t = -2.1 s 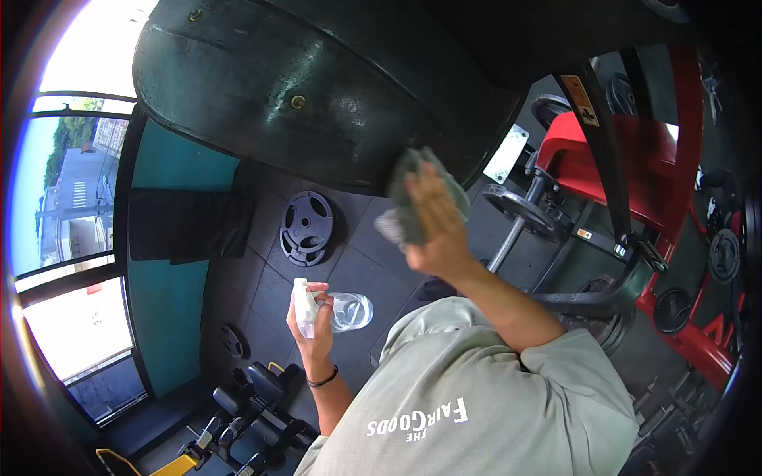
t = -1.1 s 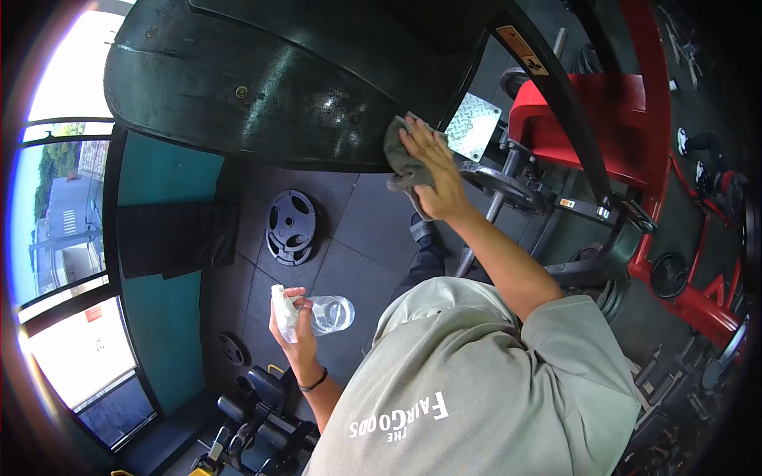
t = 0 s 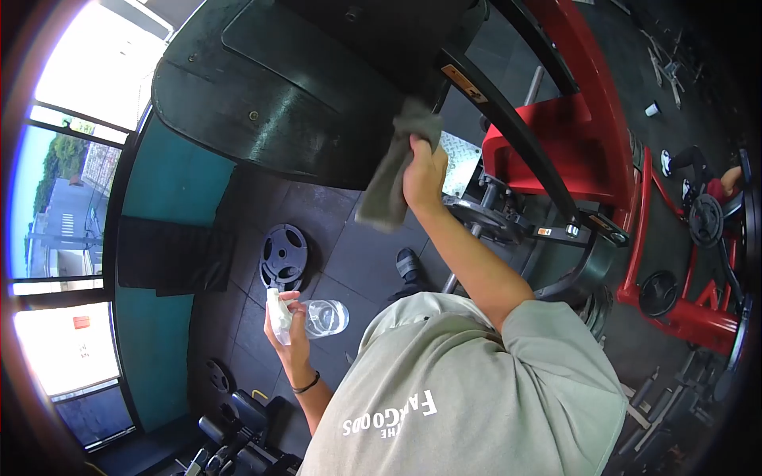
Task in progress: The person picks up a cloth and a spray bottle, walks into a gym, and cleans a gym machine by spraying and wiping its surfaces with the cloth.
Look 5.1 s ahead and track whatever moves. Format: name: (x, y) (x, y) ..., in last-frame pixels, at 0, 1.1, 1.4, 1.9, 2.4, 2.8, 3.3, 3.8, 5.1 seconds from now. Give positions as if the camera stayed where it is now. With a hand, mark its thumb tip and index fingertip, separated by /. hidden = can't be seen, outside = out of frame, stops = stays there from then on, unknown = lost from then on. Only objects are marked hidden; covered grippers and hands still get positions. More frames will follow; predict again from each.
grey cleaning cloth: (395, 164) outside outside (234, 5) (296, 73) (309, 77) outside outside (163, 70)
clear spray bottle: (312, 318) (275, 241) (265, 211) (194, 194) (137, 135) (165, 153) (141, 178) (129, 172) (139, 166)
left hand: (300, 310)/(293, 295) (276, 235)/(276, 223) (267, 203)/(270, 194) (193, 191)/(193, 177) (145, 93)/(140, 64) (163, 115)/(165, 105) (138, 165)/(135, 132) (120, 173)/(124, 141) (131, 163)/(135, 133)
right hand: (408, 140)/(402, 122) outside outside (230, 19)/(236, 0) (282, 92)/(281, 65) (295, 98)/(287, 69) outside outside (170, 79)/(151, 66)

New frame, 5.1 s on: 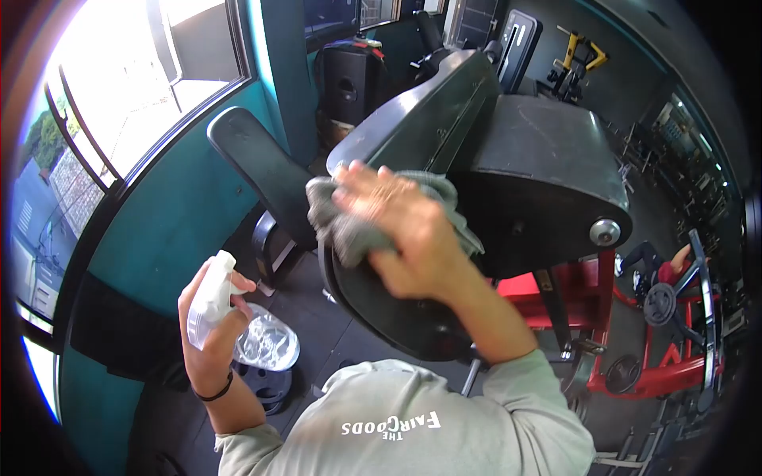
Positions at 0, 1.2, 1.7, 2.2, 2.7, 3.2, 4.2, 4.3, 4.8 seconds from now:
grey cleaning cloth: (369, 220) (399, 134) (372, 132) (359, 137) (339, 161) (372, 106) (717, 275) (721, 296) (719, 314)
clear spray bottle: (248, 325) (223, 307) (227, 279) (219, 275) (212, 279) (211, 295) (323, 115) (328, 113) (362, 66)
left hand: (233, 314)/(232, 261) (214, 297)/(204, 257) (224, 273)/(214, 236) (216, 268)/(209, 236) (209, 273)/(202, 246) (208, 286)/(197, 257) (374, 70)/(402, 71) (389, 70)/(397, 78) (432, 20)/(430, 30)
right hand: (375, 240)/(342, 195) (401, 131)/(389, 128) (369, 135)/(364, 124) (354, 148)/(353, 136) (336, 172)/(336, 157) (370, 117)/(376, 109) unknown

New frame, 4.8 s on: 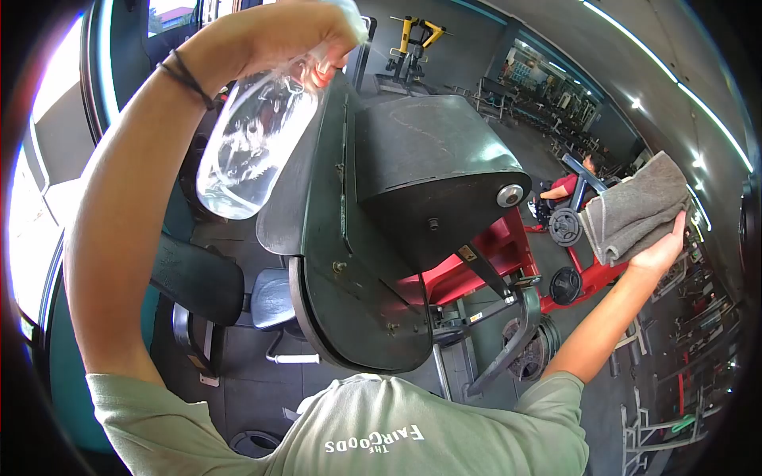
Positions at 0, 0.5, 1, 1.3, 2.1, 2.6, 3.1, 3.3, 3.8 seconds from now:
grey cleaning cloth: (635, 208) (626, 202) (452, 129) (411, 142) (457, 127) (482, 138) (465, 140) (468, 136) (400, 147)
clear spray bottle: (264, 125) (292, 150) (158, 262) (196, 348) (241, 399) (204, 399) (218, 272) (226, 254) (251, 221)
left hand: (333, 61)/(329, 70) (360, 88)/(357, 96) (168, 240)/(176, 164) (191, 349)/(189, 326) (238, 386)/(232, 375) (199, 390)/(192, 376) (223, 265)/(226, 256) (233, 246)/(236, 241) (254, 223)/(261, 219)
right hand: (680, 211)/(669, 189) (674, 203)/(661, 179) (447, 133)/(457, 124) (386, 185)/(386, 160) (456, 135)/(477, 128) (474, 136)/(492, 145) (453, 138)/(477, 130) (453, 134)/(490, 135) (377, 185)/(374, 154)

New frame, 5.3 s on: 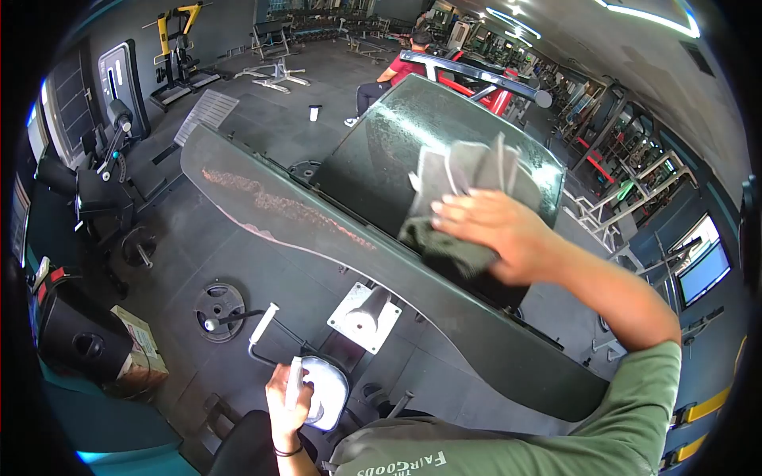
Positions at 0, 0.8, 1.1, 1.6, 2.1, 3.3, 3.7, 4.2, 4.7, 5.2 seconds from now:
grey cleaning cloth: (467, 196) (473, 208) (404, 160) (464, 203) (406, 78) (437, 156) (516, 181) (604, 303) (588, 353) (655, 350)
clear spray bottle: (300, 393) (289, 406) (285, 397) (298, 407) (294, 409) (311, 419) (297, 441) (292, 445) (248, 373) (210, 353)
left hand: (306, 388)/(304, 376) (296, 402)/(293, 392) (291, 391)/(287, 381) (299, 396)/(297, 389) (290, 400)/(286, 390) (315, 410)/(311, 400) (296, 429)/(291, 417) (299, 431)/(298, 405) (250, 326)/(247, 316) (196, 299)/(196, 284)
right hand: (484, 255)/(441, 223) (488, 270)/(443, 233) (429, 213)/(373, 192) (473, 267)/(434, 236) (411, 91)/(413, 79) (442, 203)/(420, 169) (518, 239)/(490, 207) (627, 302)/(625, 288) (603, 359)/(607, 337) (691, 363)/(686, 348)

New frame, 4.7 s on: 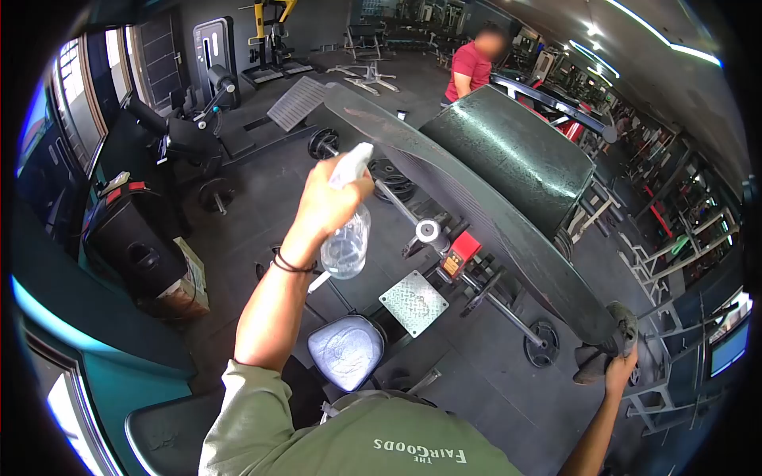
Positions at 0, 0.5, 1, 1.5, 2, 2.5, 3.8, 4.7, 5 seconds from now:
grey cleaning cloth: (607, 343) (667, 338) (529, 257) (521, 244) (429, 156) (379, 132) (399, 140) (354, 111) (333, 103)
clear spray bottle: (345, 226) (311, 221) (318, 308) (301, 320) (304, 333) (296, 337) (273, 353) (256, 376) (261, 381)
left hand: (365, 186)/(362, 184) (324, 174)/(322, 171) (320, 284)/(323, 273) (299, 305)/(303, 292) (303, 324)/(306, 314) (296, 324)/(297, 313) (273, 341)/(276, 332) (251, 365)/(248, 354) (254, 369)/(250, 356)
right hand: (620, 352)/(626, 330) (701, 352)/(698, 344) (514, 292)/(538, 233) (513, 273)/(541, 232) (431, 171)/(445, 160) (381, 157)/(390, 126) (376, 145)/(384, 144) (328, 126)/(339, 123) (307, 114)/(324, 106)

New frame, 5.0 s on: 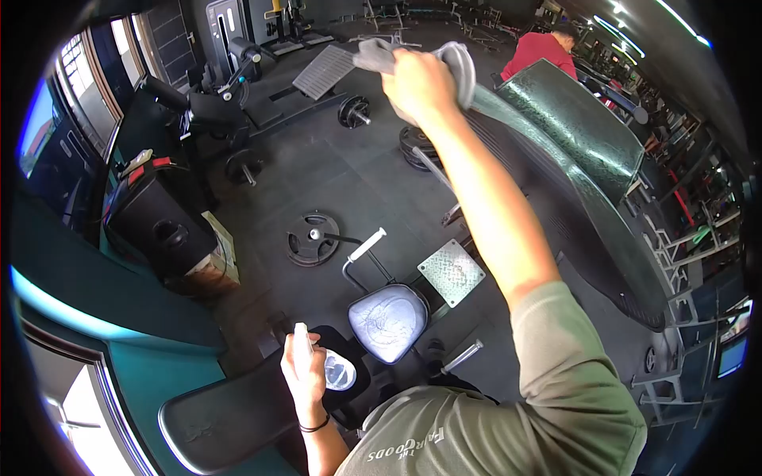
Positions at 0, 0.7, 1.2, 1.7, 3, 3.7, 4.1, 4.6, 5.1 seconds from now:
grey cleaning cloth: (411, 62) (477, 98) (475, 96) (447, 66) (557, 385) (571, 392) (565, 372) (541, 394) (530, 379)
clear spray bottle: (326, 363) (348, 348) (357, 340) (330, 351) (502, 347) (536, 300) (541, 269) (463, 250) (461, 204)
left hand: (318, 350)/(313, 336) (347, 336)/(345, 326) (357, 326)/(353, 316) (326, 338)/(322, 327) (510, 353)/(521, 339) (548, 293)/(547, 283) (552, 258)/(547, 248) (471, 244)/(472, 230) (468, 192)/(467, 186)
right hand: (383, 72)/(399, 65) (460, 108)/(466, 91) (435, 108)/(443, 94) (382, 73)/(390, 71) (584, 380)/(573, 366) (595, 383)/(583, 374) (589, 361)/(574, 354) (565, 384)/(551, 377) (556, 372)/(540, 362)

